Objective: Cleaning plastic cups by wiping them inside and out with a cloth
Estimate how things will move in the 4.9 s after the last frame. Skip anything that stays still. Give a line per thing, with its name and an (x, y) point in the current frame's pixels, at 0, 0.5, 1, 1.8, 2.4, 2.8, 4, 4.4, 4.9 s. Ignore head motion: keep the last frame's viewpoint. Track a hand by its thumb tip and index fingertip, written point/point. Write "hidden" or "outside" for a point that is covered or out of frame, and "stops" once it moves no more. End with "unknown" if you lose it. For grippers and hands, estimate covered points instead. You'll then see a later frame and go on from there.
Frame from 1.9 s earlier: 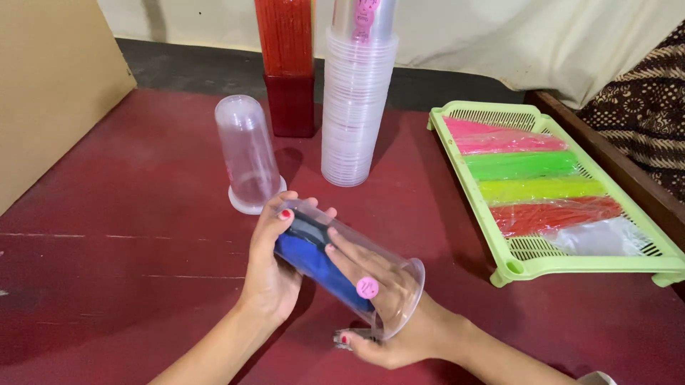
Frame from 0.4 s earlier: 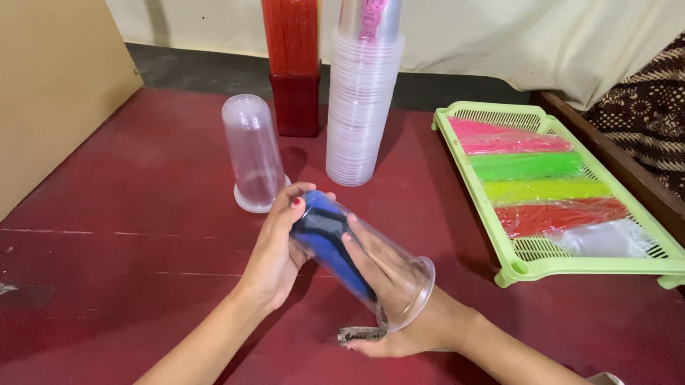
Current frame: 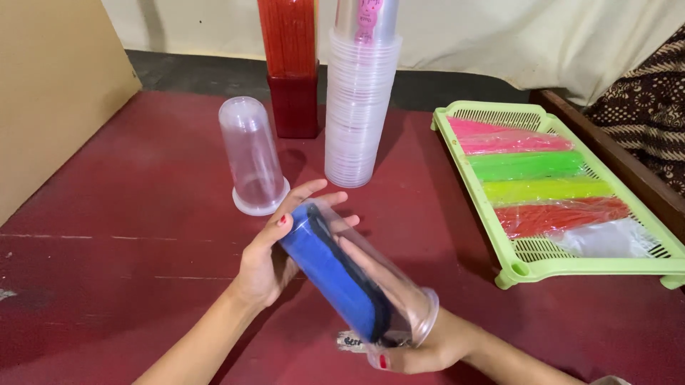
clear plastic cup with pink sticker: (359, 276) (367, 258) (362, 269) (364, 279) (364, 283) (362, 277) (363, 295) (326, 242) (314, 230)
blue cloth with black trim: (334, 276) (337, 238) (340, 257) (345, 280) (346, 279) (336, 256) (338, 299) (389, 270) (500, 190)
left hand: (290, 216)/(326, 184) (308, 218)/(314, 193) (316, 225)/(316, 215) (312, 229)/(318, 210) (305, 234)/(318, 197) (326, 222)/(323, 215) (302, 226)/(327, 225) (243, 192)/(283, 185) (308, 220)/(282, 177)
right hand: (369, 360)/(347, 240) (378, 310)/(345, 244) (360, 363)/(338, 250) (357, 372)/(351, 244) (400, 347)/(356, 248) (354, 333)/(329, 274) (350, 380)/(332, 267) (424, 312)/(394, 246) (525, 225)/(495, 175)

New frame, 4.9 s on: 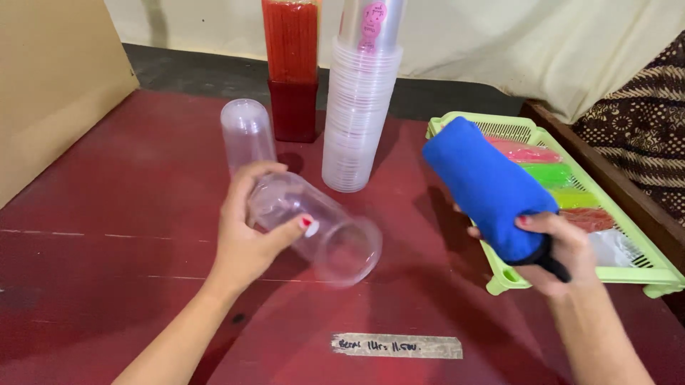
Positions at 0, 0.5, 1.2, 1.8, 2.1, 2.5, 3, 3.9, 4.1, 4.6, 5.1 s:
clear plastic cup with pink sticker: (314, 228) (344, 246) (355, 250) (356, 246) (355, 243) (359, 256) (364, 246) (387, 223) (385, 235) (389, 251) (389, 239)
blue cloth with black trim: (492, 192) (376, 225) (410, 236) (452, 205) (484, 190) (359, 200) (361, 187) (456, 220) (470, 212) (453, 211) (404, 232)
left hand: (308, 218)/(283, 175) (360, 230)/(339, 192) (382, 276)/(364, 191) (382, 288)/(350, 201) (363, 288)/(356, 212) (370, 290)/(367, 238) (368, 291)/(366, 239) (364, 274)/(352, 211) (378, 273)/(353, 211) (382, 287)/(339, 203) (383, 292)/(353, 222)
right hand: (516, 227)/(487, 179) (391, 277)/(370, 209) (421, 253)/(404, 214) (444, 221)/(458, 187) (474, 229)/(497, 165) (358, 257)/(352, 213) (359, 151)/(343, 157) (461, 205)/(454, 210) (478, 200)/(478, 201) (451, 209)/(475, 197) (407, 240)/(411, 213)

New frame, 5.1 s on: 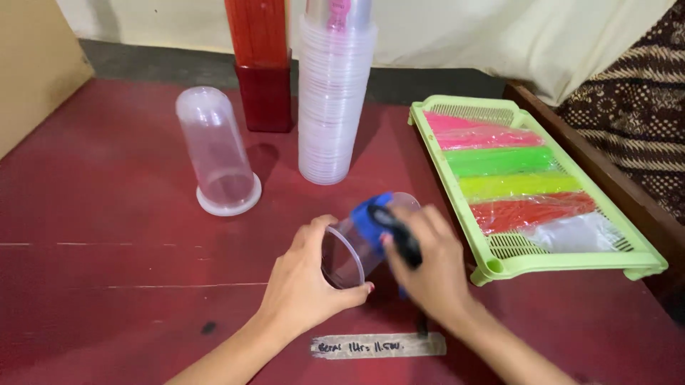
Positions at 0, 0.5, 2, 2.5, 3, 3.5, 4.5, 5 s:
clear plastic cup with pink sticker: (369, 237) (368, 234) (366, 216) (366, 211) (377, 228) (377, 204) (378, 212) (379, 226)
blue cloth with black trim: (385, 229) (377, 249) (375, 216) (375, 240) (441, 205) (357, 269) (388, 219) (444, 215)
left hand: (365, 294)/(331, 220) (366, 289)/(331, 229) (326, 234)/(333, 235) (321, 226)/(342, 241) (348, 256)/(340, 253) (367, 289)/(323, 217) (355, 279)/(329, 221) (354, 284)/(338, 202)
right hand: (389, 237)/(391, 208) (375, 252)/(380, 232) (385, 236)/(389, 208) (379, 256)/(384, 225) (441, 206)/(456, 185) (364, 287)/(367, 254) (397, 241)/(407, 211) (454, 195)/(462, 178)

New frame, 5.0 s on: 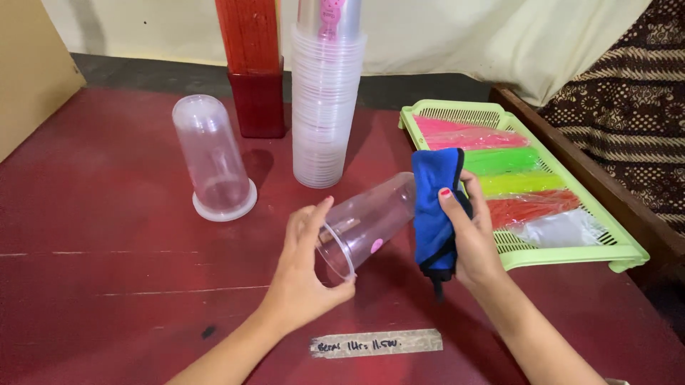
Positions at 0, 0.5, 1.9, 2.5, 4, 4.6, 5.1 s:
clear plastic cup with pink sticker: (372, 222) (359, 206) (363, 194) (372, 210) (378, 221) (376, 203) (373, 214)
blue cloth with black trim: (437, 212) (437, 208) (358, 255) (425, 205) (429, 192) (365, 264) (433, 207)
left hand: (350, 280)/(332, 200) (317, 221)/(298, 177) (320, 227)/(326, 217) (349, 254)/(331, 210) (364, 284)/(341, 215) (356, 270)/(321, 212) (353, 272)/(332, 216)
right hand: (445, 191)/(452, 175) (444, 194)/(451, 171) (368, 271)/(368, 237) (429, 217)/(438, 195) (432, 202)/(442, 177) (371, 276)/(373, 244) (429, 205)/(442, 191)

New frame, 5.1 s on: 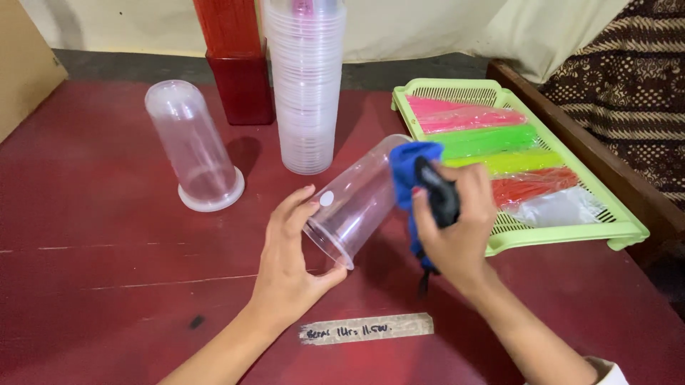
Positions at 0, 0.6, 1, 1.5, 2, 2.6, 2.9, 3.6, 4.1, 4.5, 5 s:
clear plastic cup with pink sticker: (362, 201) (361, 199) (358, 194) (337, 206) (352, 193) (357, 195) (353, 201) (365, 202) (367, 201) (373, 223) (373, 227)
blue cloth with black trim: (423, 192) (446, 185) (449, 187) (426, 210) (419, 190) (406, 196) (417, 186) (436, 170) (362, 236) (421, 188) (369, 243)
left hand: (343, 261)/(318, 205) (345, 253)/(312, 208) (345, 278)/(297, 187) (234, 203)/(250, 183) (318, 225)/(304, 196) (348, 263)/(313, 198) (355, 271)/(303, 190) (346, 263)/(322, 207) (344, 252)/(322, 227) (342, 255)/(353, 243) (355, 273)/(346, 226)
right hand: (419, 191)/(431, 176) (449, 192)/(465, 168) (462, 172)/(474, 149) (435, 209)/(447, 184) (421, 201)/(437, 165) (417, 216)/(424, 177) (418, 202)/(427, 171) (440, 185)/(452, 152) (378, 252)/(380, 212) (421, 194)/(426, 164) (370, 250)/(367, 221)

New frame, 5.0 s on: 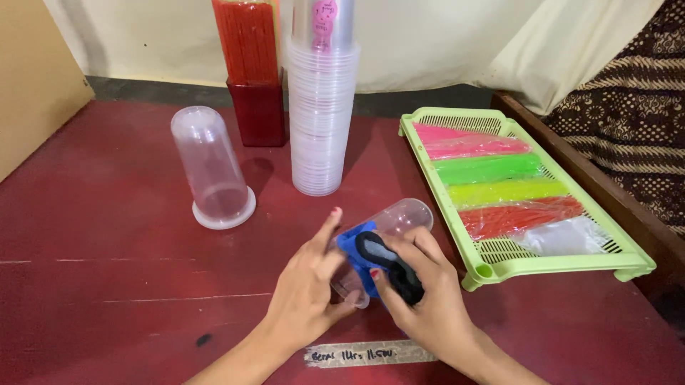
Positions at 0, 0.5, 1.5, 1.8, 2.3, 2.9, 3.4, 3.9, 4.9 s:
clear plastic cup with pink sticker: (380, 246) (347, 226) (319, 353) (311, 346) (316, 347) (321, 335) (343, 342) (349, 346) (342, 343)
blue cloth with black trim: (377, 262) (365, 274) (398, 285) (377, 296) (383, 302) (392, 297) (394, 306) (399, 302) (402, 309)
left hand: (361, 292)/(354, 244) (338, 266)/(303, 197) (343, 308)/(339, 300) (343, 295)/(341, 278) (361, 285)/(329, 282) (347, 266)/(316, 279) (350, 278)/(328, 281) (352, 268)/(345, 282) (360, 281)/(346, 279)
right hand: (377, 269)/(375, 241) (374, 288)/(360, 249) (398, 251)/(376, 236) (399, 327)/(361, 248) (360, 307)/(357, 274) (374, 290)/(365, 273) (374, 292)/(371, 284) (375, 283)/(377, 285) (377, 294)/(375, 289)

